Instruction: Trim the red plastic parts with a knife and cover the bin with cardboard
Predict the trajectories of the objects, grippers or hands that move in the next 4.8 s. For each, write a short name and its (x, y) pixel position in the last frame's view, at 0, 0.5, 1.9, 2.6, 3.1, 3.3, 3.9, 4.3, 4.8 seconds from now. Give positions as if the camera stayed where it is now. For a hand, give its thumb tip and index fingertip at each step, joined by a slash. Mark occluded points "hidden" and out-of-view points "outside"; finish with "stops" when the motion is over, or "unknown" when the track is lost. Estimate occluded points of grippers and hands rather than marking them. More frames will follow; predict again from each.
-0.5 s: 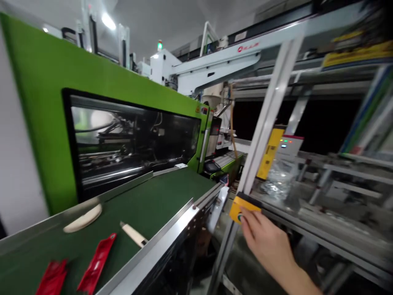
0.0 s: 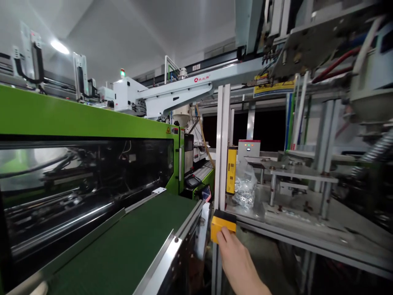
right hand: (232, 249)/(217, 240) (196, 272)/(195, 264) unknown

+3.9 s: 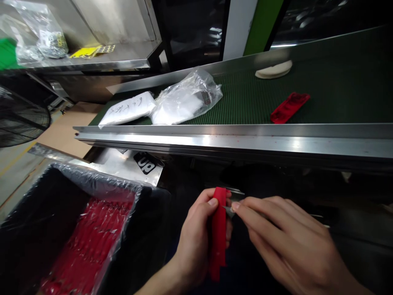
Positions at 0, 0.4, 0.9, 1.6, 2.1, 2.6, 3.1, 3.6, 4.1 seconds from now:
red plastic part: (218, 233) (213, 218) (214, 210) (226, 236) (233, 236) (230, 237) (236, 246) (231, 248) (223, 258)
cream-handled knife: (241, 211) (247, 236) (262, 229) (269, 205) (292, 179) (258, 209) (275, 196) (273, 213) (281, 215)
left hand: (213, 197)/(227, 200) (211, 187)/(223, 185) (213, 179)/(222, 178) (250, 220)/(239, 213) (259, 242)/(248, 227) (246, 223)/(253, 219) (238, 224)/(266, 228) (230, 214)/(264, 225) (226, 218)/(260, 250)
right hand: (255, 224)/(236, 211) (253, 248)/(229, 235) (278, 245)/(260, 233) (273, 222)/(256, 204) (299, 203)/(289, 184) (281, 227)/(260, 209) (289, 214)/(279, 198) (279, 230)/(260, 213) (286, 233)/(262, 219)

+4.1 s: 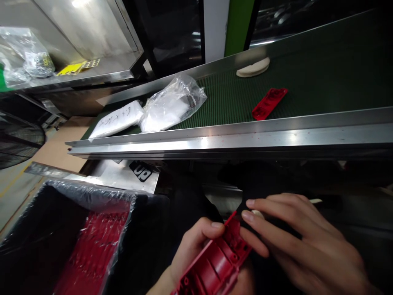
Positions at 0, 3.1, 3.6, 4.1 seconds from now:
red plastic part: (214, 262) (231, 95) (232, 102) (232, 102)
red plastic part: (270, 104) (270, 104) (234, 206) (200, 209)
left hand: (214, 221)/(246, 250) (277, 95)/(275, 77) (239, 217)/(239, 193) (185, 190)/(187, 181)

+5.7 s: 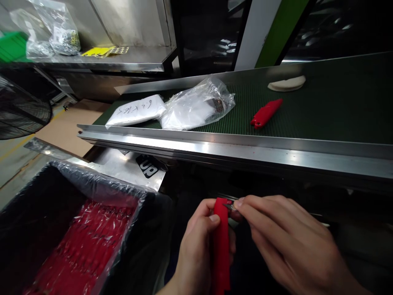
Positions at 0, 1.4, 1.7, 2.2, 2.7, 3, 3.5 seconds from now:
red plastic part: (220, 244) (224, 235) (233, 254) (237, 256) (241, 251) (244, 252) (251, 257)
cream-handled knife: (239, 208) (266, 236) (278, 218) (288, 221) (280, 219) (278, 218) (284, 223)
left hand: (214, 214)/(228, 216) (235, 206)/(233, 203) (258, 237)/(245, 228) (262, 241)/(250, 233) (254, 232)/(260, 231) (251, 232)/(262, 227) (255, 235)/(263, 236)
right hand: (257, 223)/(236, 207) (287, 255)/(268, 242) (281, 236)/(260, 218) (283, 236)/(266, 218) (283, 233)/(266, 214) (287, 236)/(268, 218) (301, 243)/(282, 225)

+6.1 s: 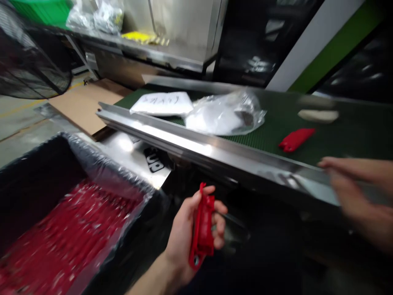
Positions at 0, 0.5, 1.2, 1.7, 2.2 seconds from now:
red plastic part: (203, 227) (204, 220) (206, 208) (236, 232) (267, 239)
small clear plastic bag: hidden hidden (236, 194) (245, 221) (248, 220)

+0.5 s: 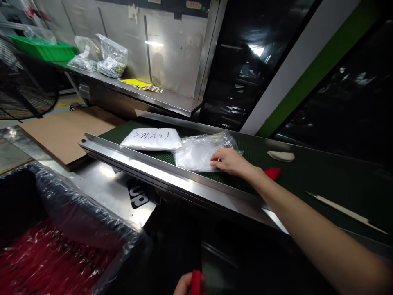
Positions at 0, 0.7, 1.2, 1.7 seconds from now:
red plastic part: (199, 281) (201, 267) (232, 293) outside
small clear plastic bag: hidden (229, 246) (240, 276) (242, 272)
right hand: (210, 164)/(214, 163) (237, 256)/(238, 271) outside/(240, 291) outside

